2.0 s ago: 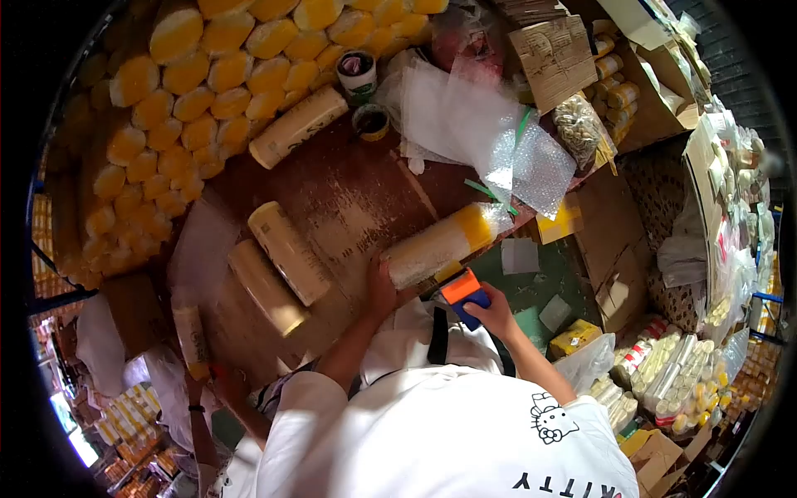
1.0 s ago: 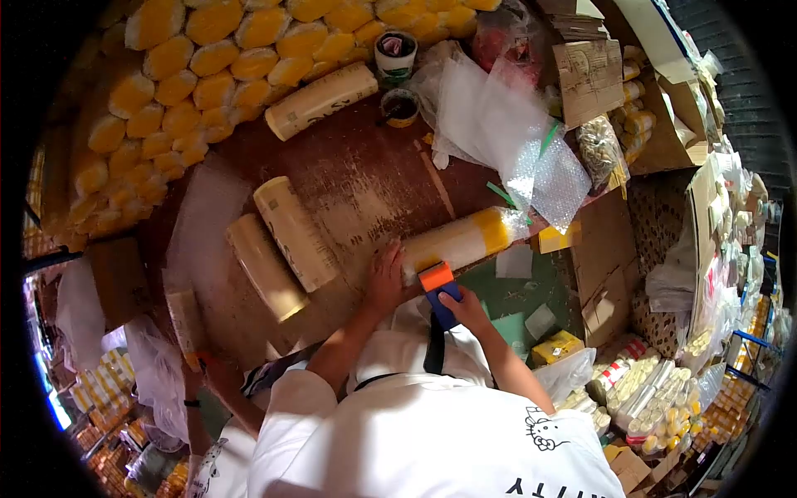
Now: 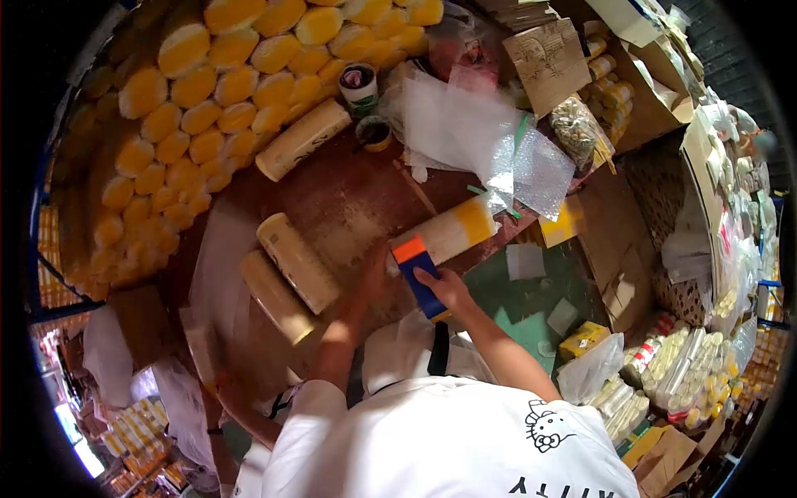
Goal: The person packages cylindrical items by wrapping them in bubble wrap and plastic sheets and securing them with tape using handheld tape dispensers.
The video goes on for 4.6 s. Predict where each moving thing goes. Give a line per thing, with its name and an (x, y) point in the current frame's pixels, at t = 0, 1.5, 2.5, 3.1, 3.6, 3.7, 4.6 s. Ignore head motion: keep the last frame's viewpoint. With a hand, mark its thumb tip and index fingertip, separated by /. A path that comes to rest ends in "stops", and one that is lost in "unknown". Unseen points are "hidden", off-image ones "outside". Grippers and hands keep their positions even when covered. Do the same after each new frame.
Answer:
bubble-wrapped cylinder with yellow tape: (446, 235) (441, 225) (442, 205) (462, 254) (428, 223) (428, 223) (427, 233)
orange and blue tape dispenser: (421, 274) (450, 323) (427, 278) (463, 329) (413, 276) (414, 274) (555, 387)
left hand: (401, 281)/(391, 240) (383, 243)/(378, 228) (418, 243)/(407, 195) (439, 288)/(429, 249) (371, 228)/(368, 211) (373, 229)/(373, 218) (396, 229)/(391, 233)
right hand: (416, 271)/(423, 283) (449, 320)/(454, 332) (423, 270)/(430, 289) (461, 329)/(469, 330) (412, 282)/(418, 275) (412, 280)/(417, 272) (556, 397)/(557, 387)

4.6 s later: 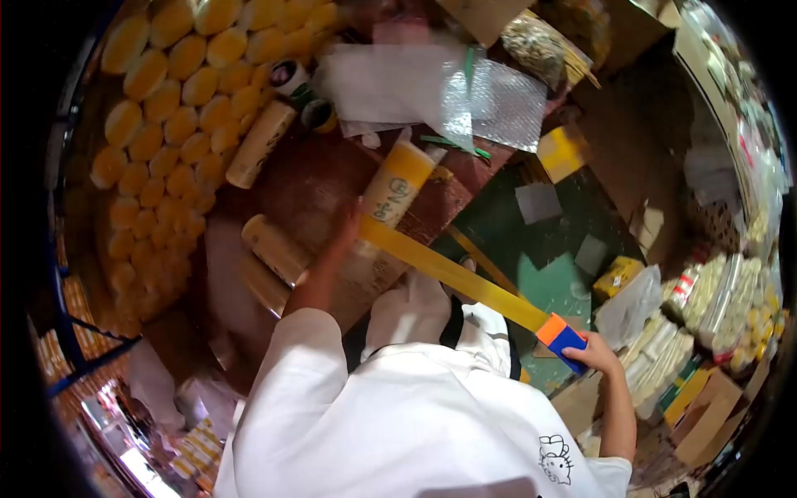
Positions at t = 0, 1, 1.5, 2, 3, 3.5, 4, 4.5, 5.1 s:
bubble-wrapped cylinder with yellow tape: (391, 197) (374, 183) (397, 193) (396, 211) (381, 221) (378, 227) (384, 217) (357, 219) (359, 218)
orange and blue tape dispenser: (564, 342) (516, 315) (530, 312) (552, 332) (571, 349) (535, 317) (537, 312) (507, 299) (486, 289)
left hand: (359, 201)/(361, 205) (372, 191)/(358, 166) (400, 211)/(392, 164) (404, 215)/(370, 173) (385, 221)/(365, 188) (378, 217)/(374, 180) (393, 225)/(365, 181) (345, 222)/(328, 198) (368, 221)/(334, 187)
right hand: (564, 355)/(569, 341) (515, 324)/(523, 319) (527, 324)/(539, 315) (550, 347)/(556, 336) (570, 368)/(586, 352) (531, 325)/(546, 319) (534, 322)/(547, 314) (505, 310)/(517, 300) (482, 298)/(498, 290)

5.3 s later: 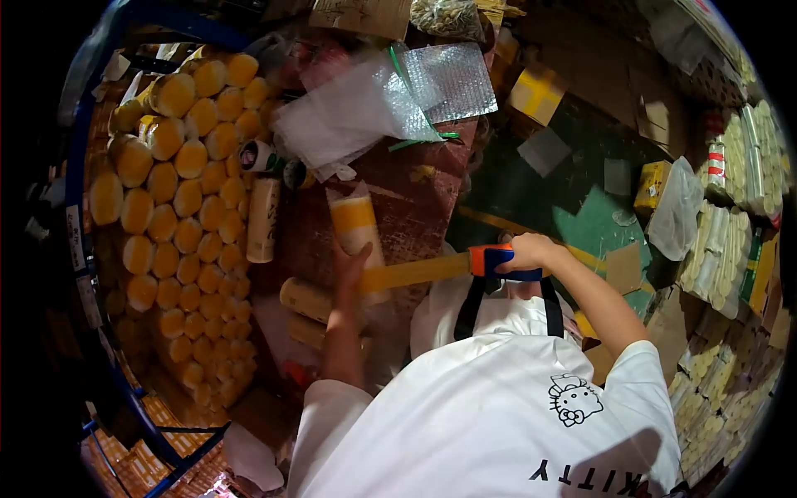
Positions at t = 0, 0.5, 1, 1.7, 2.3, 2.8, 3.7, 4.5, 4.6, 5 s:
bubble-wrapped cylinder with yellow tape: (362, 247) (389, 252) (382, 247) (365, 256) (377, 247) (390, 244) (380, 246) stops
orange and blue tape dispenser: (502, 261) (515, 258) (493, 257) (456, 269) (481, 266) (474, 278) (455, 277) (428, 275) stops
left hand: (370, 245)/(334, 229) (383, 254)/(360, 243) (399, 252)/(361, 234) (369, 256)/(332, 248) (396, 255)/(349, 243) (386, 251)/(364, 237) (398, 269)/(360, 262) (391, 277)/(367, 258) stops
right hand: (500, 272)/(517, 259) (514, 269)/(532, 254) (491, 269)/(508, 252) (451, 283)/(473, 271) (477, 281)/(493, 265) (471, 292)/(495, 277) (451, 291)/(475, 274) (425, 289)/(448, 273) stops

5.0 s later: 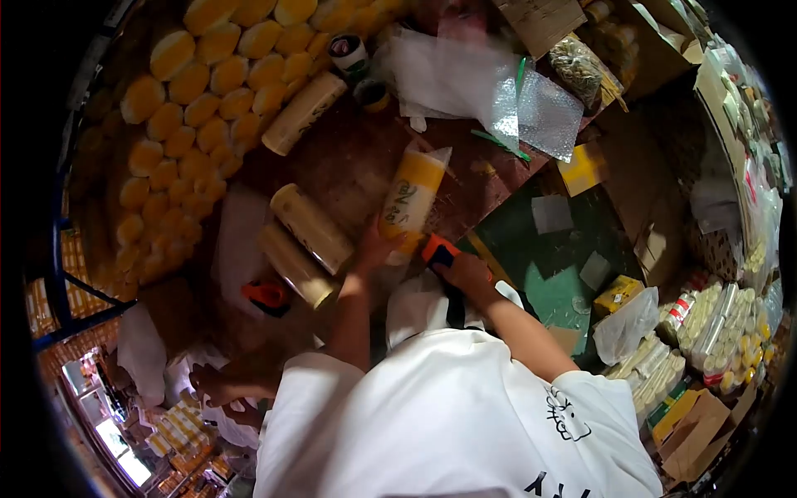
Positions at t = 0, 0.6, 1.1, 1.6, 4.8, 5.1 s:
bubble-wrapped cylinder with yellow tape: (410, 203) (412, 199) (410, 197) (405, 201) (463, 275) (463, 275)
orange and blue tape dispenser: (443, 256) (477, 248) (490, 176) (483, 168) stops
left hand: (405, 235)/(387, 206) (417, 240)/(393, 212) (419, 237)/(389, 205) (412, 232)/(385, 207) outside (489, 243)/(482, 210)
right hand: (435, 269)/(456, 266) (474, 253)/(486, 259) (474, 188)/(489, 187) (463, 208)/(475, 185) (710, 403)/(713, 399) (659, 353)/(650, 347)

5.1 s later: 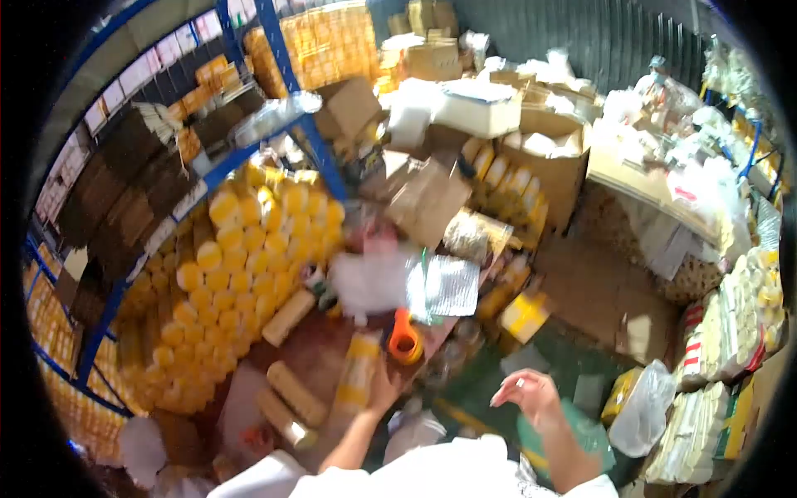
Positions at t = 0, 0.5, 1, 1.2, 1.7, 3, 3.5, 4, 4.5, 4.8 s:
bubble-wrapped cylinder with yellow tape: (356, 377) (357, 365) (340, 361) (348, 349) (329, 345) (347, 342) (341, 330) (348, 337) (355, 338) (354, 337)
left hand: (399, 376)/(386, 355) (369, 392)/(345, 372) (338, 359)/(356, 360) (349, 359)/(368, 359) (348, 360)/(362, 351) (355, 361)/(377, 356) (367, 364)/(346, 321) (365, 369)/(370, 338) (376, 358)/(372, 341) (369, 353)/(361, 335)
right hand: (521, 383)/(506, 384) (455, 362)/(447, 363) (374, 386)/(375, 368) (358, 381)/(369, 346) (349, 364)/(340, 347) (367, 359)/(366, 354) (366, 352)/(368, 349) (373, 365)/(372, 361) (373, 358)/(379, 358) (380, 346)/(386, 344)

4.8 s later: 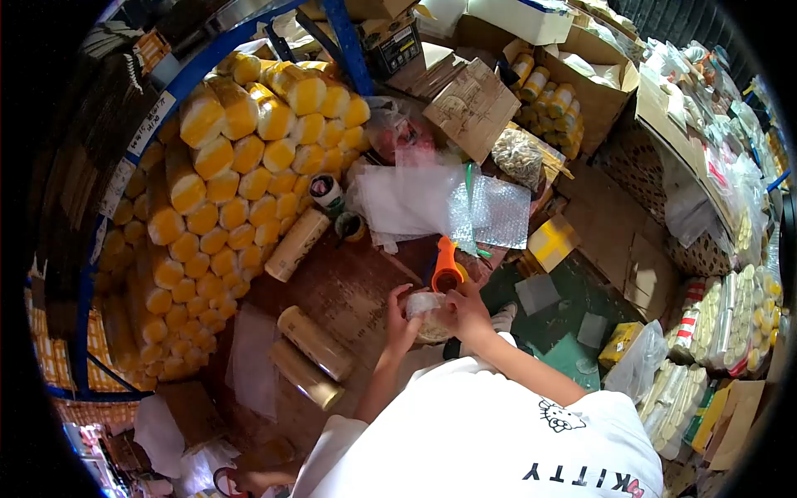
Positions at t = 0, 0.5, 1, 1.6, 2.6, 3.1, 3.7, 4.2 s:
bubble-wrapped cylinder with yellow tape: (430, 316) (433, 321) (434, 320) (428, 323) (417, 329) (419, 335) (375, 314) (397, 293)
left hand: (424, 312)/(412, 287) (437, 345)/(437, 313) (441, 344)/(439, 312) (435, 345)/(429, 323) (416, 319)/(423, 303) (413, 313)/(421, 308) (357, 336)/(375, 319) (376, 295)/(367, 283)
right hand: (443, 307)/(451, 305) (444, 315)/(449, 310) (472, 317)/(458, 310) (425, 315)/(424, 312) (419, 333)/(405, 312) (420, 358)/(427, 311) (396, 345)/(373, 339) (423, 307)/(402, 292)

